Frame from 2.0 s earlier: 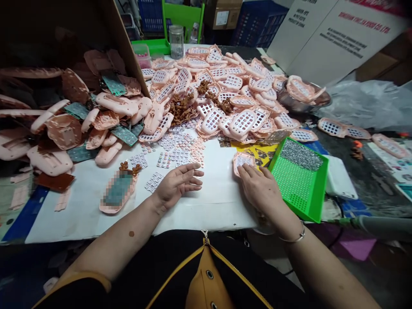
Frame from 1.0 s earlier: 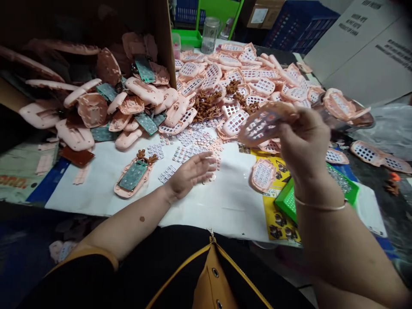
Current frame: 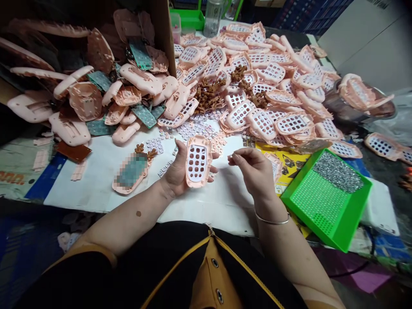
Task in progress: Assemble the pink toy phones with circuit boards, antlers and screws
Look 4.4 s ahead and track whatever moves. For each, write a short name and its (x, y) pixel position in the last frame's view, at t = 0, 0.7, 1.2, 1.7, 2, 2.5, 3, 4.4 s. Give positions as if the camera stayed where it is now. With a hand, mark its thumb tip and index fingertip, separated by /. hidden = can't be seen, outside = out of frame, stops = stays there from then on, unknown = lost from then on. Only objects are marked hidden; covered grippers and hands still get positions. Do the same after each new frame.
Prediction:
pink toy phone front shell: (198, 161) (199, 161) (190, 155) (187, 154) (191, 158) (195, 159) (196, 159) (268, 169)
white keypad button sheet: hidden hidden hidden (212, 139) (215, 143) (199, 155) (197, 155) hidden
left hand: (175, 134)/(213, 146) (175, 137)/(215, 151) (161, 135)/(199, 139) (160, 134)/(199, 138) (168, 133)/(204, 143) (175, 136)/(210, 147) (174, 138)/(212, 151) (204, 146)/(212, 152)
right hand: (231, 158)/(230, 158) (204, 184)/(200, 179) (214, 138)/(213, 136) (213, 132)/(214, 132) (227, 140)/(224, 141) (203, 168)/(197, 161) (200, 172)/(195, 165) (263, 159)/(264, 150)

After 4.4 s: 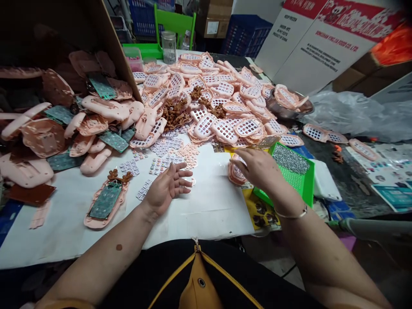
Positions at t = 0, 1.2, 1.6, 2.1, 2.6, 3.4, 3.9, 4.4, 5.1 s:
pink toy phone front shell: (224, 131) (166, 164) (168, 169) (168, 168) (184, 189) (168, 173) (171, 175) (167, 173) (164, 172)
left hand: (174, 161)/(185, 165) (177, 174)/(178, 166) (140, 153)/(176, 155) (155, 165)/(170, 154) (173, 177)/(195, 171) (148, 155)/(173, 157) (151, 158)/(176, 160) (147, 155)/(169, 157) (144, 157)/(159, 155)
right hand: (231, 163)/(231, 154) (195, 155)/(193, 154) (194, 167)/(196, 171) (196, 169)/(194, 168) (190, 169)/(187, 166) (198, 193)/(192, 193) (168, 212)/(170, 193) (176, 196)/(167, 194) (185, 143)/(184, 145)

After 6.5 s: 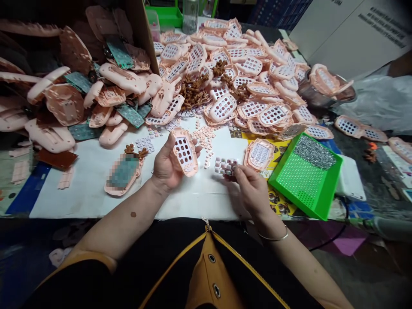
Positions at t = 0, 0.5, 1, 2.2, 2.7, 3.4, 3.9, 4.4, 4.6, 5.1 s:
pink toy phone front shell: (184, 152) (198, 164) (198, 164) (269, 151) stops
pink toy phone front shell: (223, 106) (223, 106) (223, 106) (223, 106) (228, 114) (237, 126) (200, 150) (178, 135) (178, 138) (179, 139)
white keypad button sheet: (225, 167) (208, 156) (197, 163) (267, 152) stops
left hand: (174, 131)/(187, 135) (190, 142)/(203, 150) (193, 146)/(206, 153) (161, 134)/(164, 136) (185, 141)/(180, 145) (196, 152)/(194, 153) (198, 142)/(205, 138) (155, 119)/(178, 124) (155, 119)/(178, 122) (161, 121)/(184, 127)
right hand: (232, 173)/(226, 170) (223, 171)/(218, 160) (202, 183)/(195, 173) (222, 149)/(223, 137) unknown

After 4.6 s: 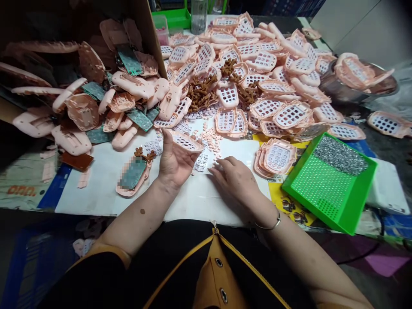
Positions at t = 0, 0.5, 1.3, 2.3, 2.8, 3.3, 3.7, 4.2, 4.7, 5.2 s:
pink toy phone front shell: (183, 142) (185, 144) (209, 159) (179, 138) (191, 145) (196, 150) (208, 166) (202, 158) (208, 160) (206, 158)
white keypad button sheet: (202, 161) (202, 161) hidden (201, 158) (224, 150) (235, 157) (230, 170) (233, 146) (208, 156) (206, 153)
left hand: (161, 124)/(183, 126) (167, 126)/(190, 131) (200, 153)/(216, 152) (165, 124)/(180, 121) (182, 130)/(196, 132) (189, 145)/(206, 138) (197, 162)/(223, 161) (190, 153)/(213, 146) (203, 164)/(222, 157) (196, 160)/(220, 156)
right hand: (215, 170)/(217, 166) (216, 169)/(212, 170) (220, 172)/(213, 172) (209, 159)/(204, 158) (234, 151)/(235, 150) (242, 149)/(242, 144) (231, 156)/(232, 153) (242, 155)/(237, 152) (219, 174)/(209, 167) (208, 188)/(199, 165)

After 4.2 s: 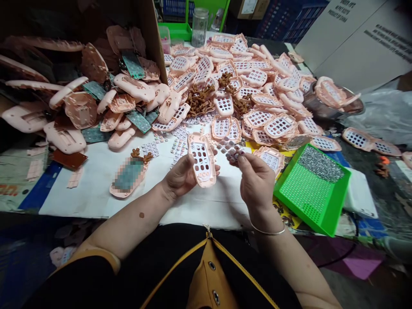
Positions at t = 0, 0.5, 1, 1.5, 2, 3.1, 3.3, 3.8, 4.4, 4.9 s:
pink toy phone front shell: (202, 160) (207, 162) (205, 160) (277, 162) (273, 162) stops
pink toy phone front shell: (221, 128) (221, 128) (221, 128) (221, 128) (228, 132) (188, 151) (181, 143) (192, 146) (196, 153) (167, 134)
white keypad button sheet: (229, 150) (206, 158) (204, 155) (276, 161) stops
left hand: (190, 155)/(211, 150) (202, 166)/(219, 160) (196, 161)/(217, 160) (192, 142)/(201, 143) (182, 133)/(185, 138) (189, 141)/(196, 140) (179, 136)/(187, 133) (186, 140)/(198, 136) (193, 152)/(206, 148) (157, 127)/(168, 120)
right hand: (237, 160)/(233, 157) (216, 176)/(207, 169) (205, 190)/(198, 167) (272, 170)/(269, 161) (228, 141)/(227, 142) (204, 172)/(199, 169) (212, 159)/(216, 162) (219, 160)/(219, 154) (208, 170)/(202, 169) (202, 169)/(200, 161)

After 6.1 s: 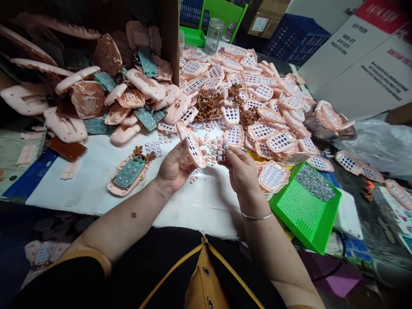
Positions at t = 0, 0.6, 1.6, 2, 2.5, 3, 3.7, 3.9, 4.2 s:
pink toy phone front shell: (191, 144) (211, 157) (305, 174) (263, 176) stops
pink toy phone front shell: (234, 136) (234, 136) (234, 136) (234, 136) (237, 132) (212, 161) (179, 142) (177, 140) (182, 142)
white keypad button sheet: (216, 150) (209, 152) (291, 171) hidden hidden hidden (267, 173) stops
left hand: (189, 136)/(192, 136) (211, 164)/(214, 156) (207, 156)/(214, 151) (184, 133)/(189, 137) (190, 139)/(194, 141) (223, 185)/(216, 145) (177, 131)/(182, 128) (176, 130)/(182, 128) (180, 132)/(186, 129)
right hand: (226, 150)/(221, 148) (212, 167)/(205, 159) (280, 183)/(275, 173) (254, 164)/(256, 164) (242, 142)/(241, 148) (228, 162)/(219, 166) (190, 168)/(198, 164) (203, 165)/(206, 158) (194, 181)/(192, 179)

